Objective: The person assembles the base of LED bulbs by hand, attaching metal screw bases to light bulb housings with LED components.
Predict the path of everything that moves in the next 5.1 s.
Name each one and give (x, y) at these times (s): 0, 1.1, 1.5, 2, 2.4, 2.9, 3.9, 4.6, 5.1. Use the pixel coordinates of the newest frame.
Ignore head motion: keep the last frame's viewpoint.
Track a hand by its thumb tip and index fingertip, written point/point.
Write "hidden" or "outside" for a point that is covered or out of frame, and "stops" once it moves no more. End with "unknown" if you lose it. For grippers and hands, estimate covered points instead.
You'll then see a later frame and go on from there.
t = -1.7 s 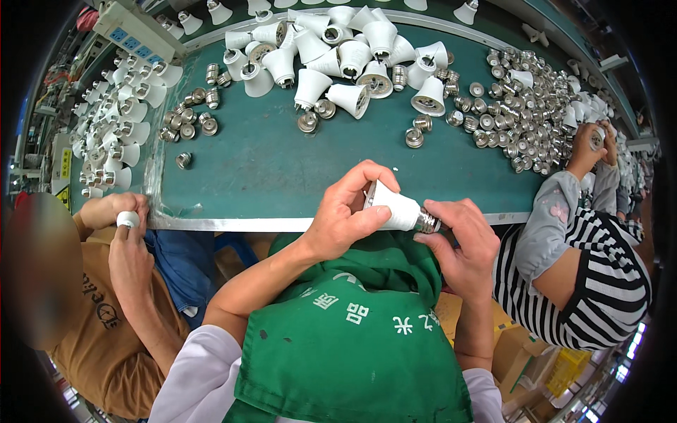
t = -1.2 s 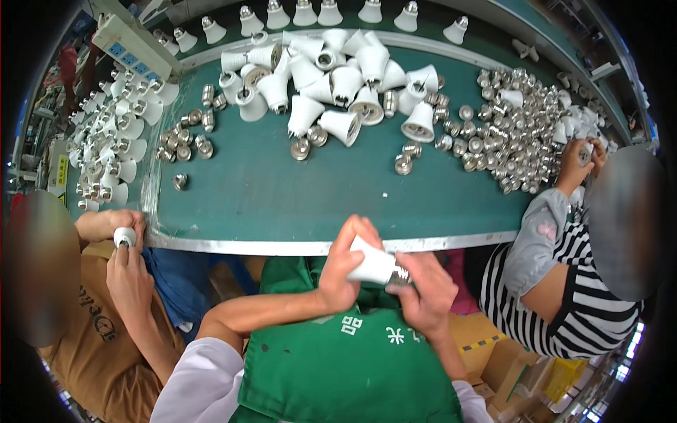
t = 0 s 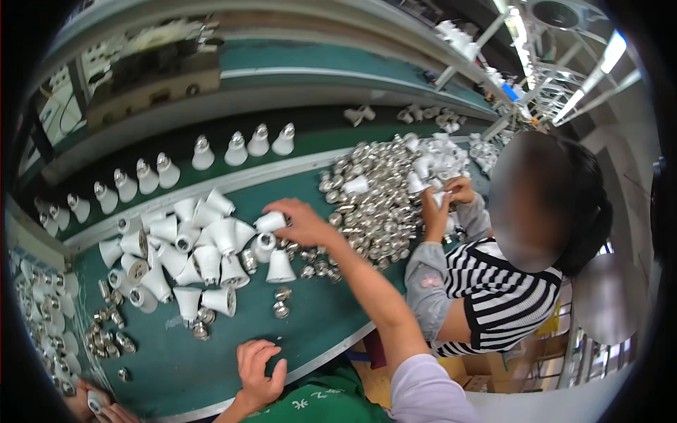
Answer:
white bulb housing: (271, 222) (250, 356) (250, 354) (258, 353) (260, 354) (248, 341) (306, 358) (293, 365) (292, 361)
metal screw base: hidden (264, 337) (264, 334) (269, 336) (274, 337) (304, 325) (363, 356) (351, 379) (347, 364)
left hand: (282, 363)/(277, 353) (240, 337)/(262, 324) (245, 336)/(262, 327) (268, 348)/(270, 329) (261, 341)/(273, 322) (238, 332)/(250, 320) (291, 371)/(295, 339) (272, 350)/(307, 359) (273, 345)/(301, 351)
right hand: (277, 236)/(265, 213) (309, 357)/(305, 314) (306, 339)/(298, 309) (292, 358)/(272, 334) (285, 349)/(271, 332) (302, 333)/(287, 310) (344, 356)/(342, 348) (332, 376)/(327, 373) (325, 367)/(327, 364)

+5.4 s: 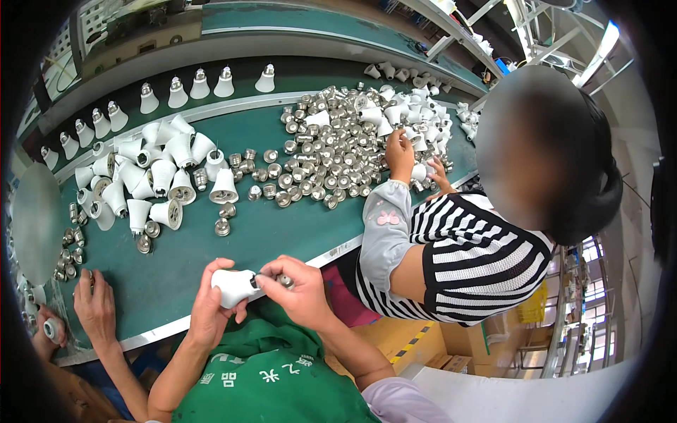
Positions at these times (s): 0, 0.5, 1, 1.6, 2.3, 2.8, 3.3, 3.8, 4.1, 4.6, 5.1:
white bulb housing: (234, 287) (239, 283) (239, 280) (249, 285) (244, 275) (238, 279) (234, 272) (230, 286) (233, 329) (256, 92) (264, 73)
metal screw base: (285, 281) (280, 282) (275, 282) (283, 289) (303, 253) (273, 250) (258, 271) (247, 290) (255, 333) (275, 87) (269, 61)
left hand: (211, 274)/(234, 273) (236, 267)/(257, 271) (249, 281)/(246, 258) (253, 294)/(254, 264) (245, 286)/(242, 257) (282, 300)/(260, 262) (251, 275)/(242, 257) (230, 260)/(245, 264) (230, 324)/(246, 318) (188, 235)/(193, 215) (235, 258)/(230, 241)
right hand: (261, 281)/(264, 277) (278, 276)/(277, 276) (273, 275)/(275, 270) (284, 281)/(287, 279) (312, 263)/(311, 233) (296, 258)/(295, 240) (285, 276)/(272, 257) (276, 299)/(270, 268) (282, 335)/(271, 311) (287, 101)/(296, 85) (279, 74)/(286, 57)

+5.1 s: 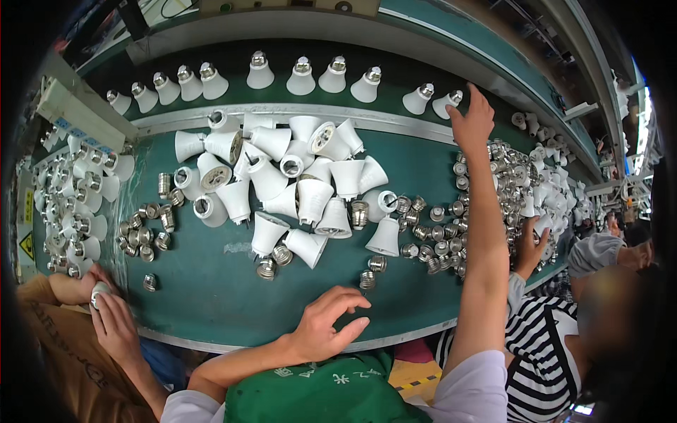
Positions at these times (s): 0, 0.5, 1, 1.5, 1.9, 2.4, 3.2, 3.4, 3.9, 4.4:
white bulb housing: (445, 107) (432, 147) stops
metal screw base: (456, 96) (445, 122) stops
white bulb housing: (385, 237) (388, 238) (336, 327) (333, 338) (345, 348) (355, 372) (351, 352) stops
metal screw base: (367, 280) (367, 280) (367, 280) (378, 293) (398, 347) (390, 363) (380, 383) (389, 371) (401, 364) (395, 365)
left hand: (364, 320)/(366, 304) (361, 319)/(360, 304) (314, 311)/(344, 302) (320, 328)/(334, 304) (333, 339)/(348, 310) (337, 363)/(357, 341) (342, 353)/(347, 320) (344, 352)/(350, 324) (344, 350)/(351, 326) (342, 339)/(351, 329)
right hand: (453, 108)/(465, 92) (379, 236)/(405, 219) (377, 311)/(392, 288) (381, 282)/(379, 279) (378, 338)/(377, 322) (387, 381)/(387, 379) (363, 366)/(369, 351) (370, 360)/(372, 349) (373, 355)/(372, 348) (375, 349)/(371, 347)

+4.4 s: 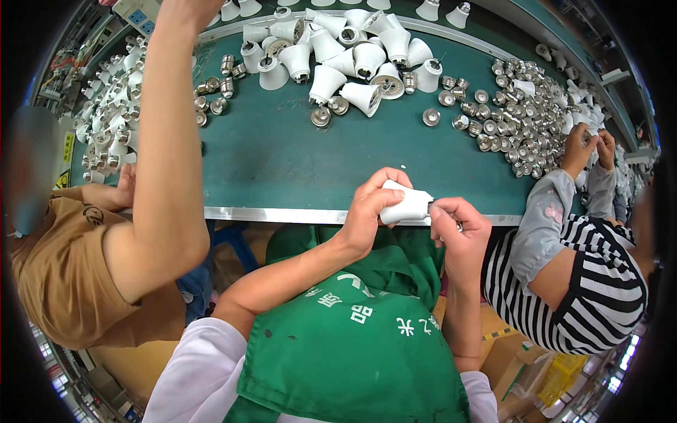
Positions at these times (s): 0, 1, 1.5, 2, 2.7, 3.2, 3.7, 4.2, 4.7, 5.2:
white bulb housing: (405, 204) (410, 211) (435, 207) (432, 210) (428, 203) (438, 219) (434, 223) (435, 234) stops
metal screw base: (458, 225) (457, 241) (467, 243) (476, 245) (508, 230) (459, 212) (458, 220) (454, 224) stops
left hand: (398, 193)/(408, 190) (405, 185)/(422, 199) (429, 220)/(427, 184) (417, 229)/(424, 185) (414, 228)/(419, 183) (419, 246)/(430, 202) (415, 246)/(434, 216) (414, 259)/(441, 227) (413, 258)/(437, 221) (414, 258)/(434, 221)
right hand: (435, 208)/(430, 209) (424, 235)/(429, 226) (463, 208)/(458, 208) (454, 224)/(457, 220) (489, 229)/(509, 208) (448, 220)/(466, 201) (453, 231)/(466, 208) (453, 232)/(461, 211) unknown

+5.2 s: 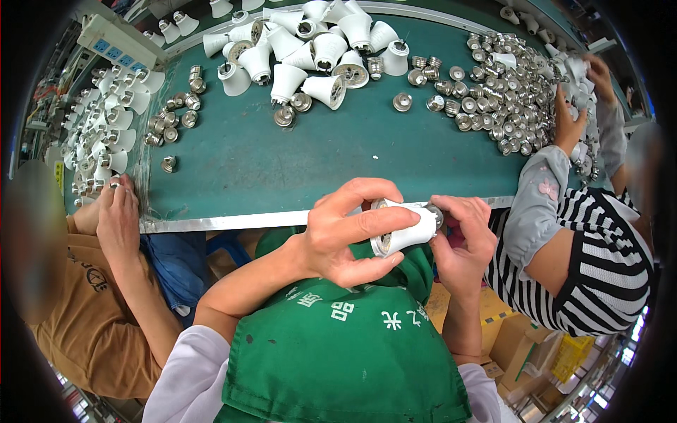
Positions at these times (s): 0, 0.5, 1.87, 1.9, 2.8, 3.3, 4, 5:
white bulb housing: (403, 226) (394, 239) (362, 255) (361, 233) outside stops
metal screw base: (434, 217) (431, 220) (413, 272) (414, 251) outside stops
white bulb housing: (395, 58) (395, 58) (395, 58) (395, 58) (395, 58) (395, 76) (339, 137) (355, 170)
left hand: (389, 255)/(405, 215) (382, 262)/(405, 231) (349, 248)/(370, 232) (344, 250)/(369, 231) (392, 139)/(388, 113) (366, 125)/(368, 118) (329, 146)/(340, 123) (355, 195)/(350, 145)
right hand: (432, 227)/(437, 203) (433, 229)/(440, 206) (394, 262)/(413, 228) (395, 255)/(414, 222) (424, 46)/(412, 27) (402, 88)/(412, 66) (392, 106)/(402, 88) (393, 188)/(391, 175)

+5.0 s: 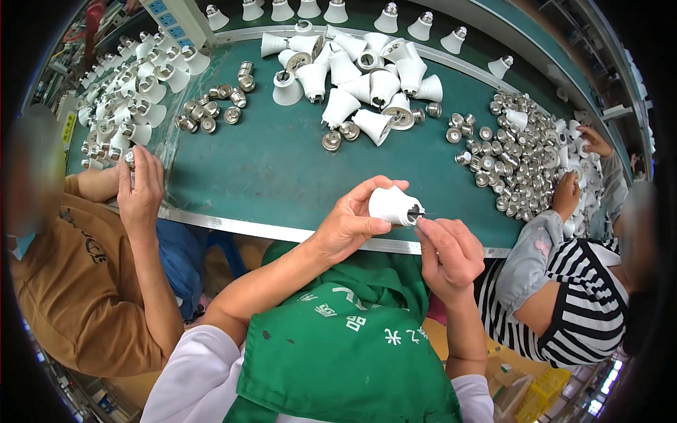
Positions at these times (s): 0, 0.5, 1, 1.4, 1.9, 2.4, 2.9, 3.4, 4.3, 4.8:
white bulb housing: (395, 206) (401, 219) (410, 221) (412, 227) (421, 227) (425, 224) (442, 245) (420, 230) (419, 256) (397, 199)
metal screw base: hidden (451, 237) (452, 248) (453, 257) (461, 254) (458, 223) (456, 235) (444, 246) (439, 272) (425, 202)
left hand: (387, 227)/(390, 182) (396, 225)/(406, 199) (400, 233)/(403, 196) (397, 231)/(405, 198) (408, 249)/(414, 200) (413, 236)/(409, 198) (435, 263)/(442, 228) (411, 204)/(418, 209) (409, 241)/(413, 238) (378, 195)/(389, 188)
right hand: (422, 228)/(427, 217) (420, 238)/(419, 228) (437, 230)/(430, 232) (434, 241)/(436, 236) (437, 246)/(436, 242) (449, 230)/(467, 199) (444, 239)/(463, 224) (435, 259)/(448, 233) (423, 278)/(445, 247) (414, 214)/(421, 185)

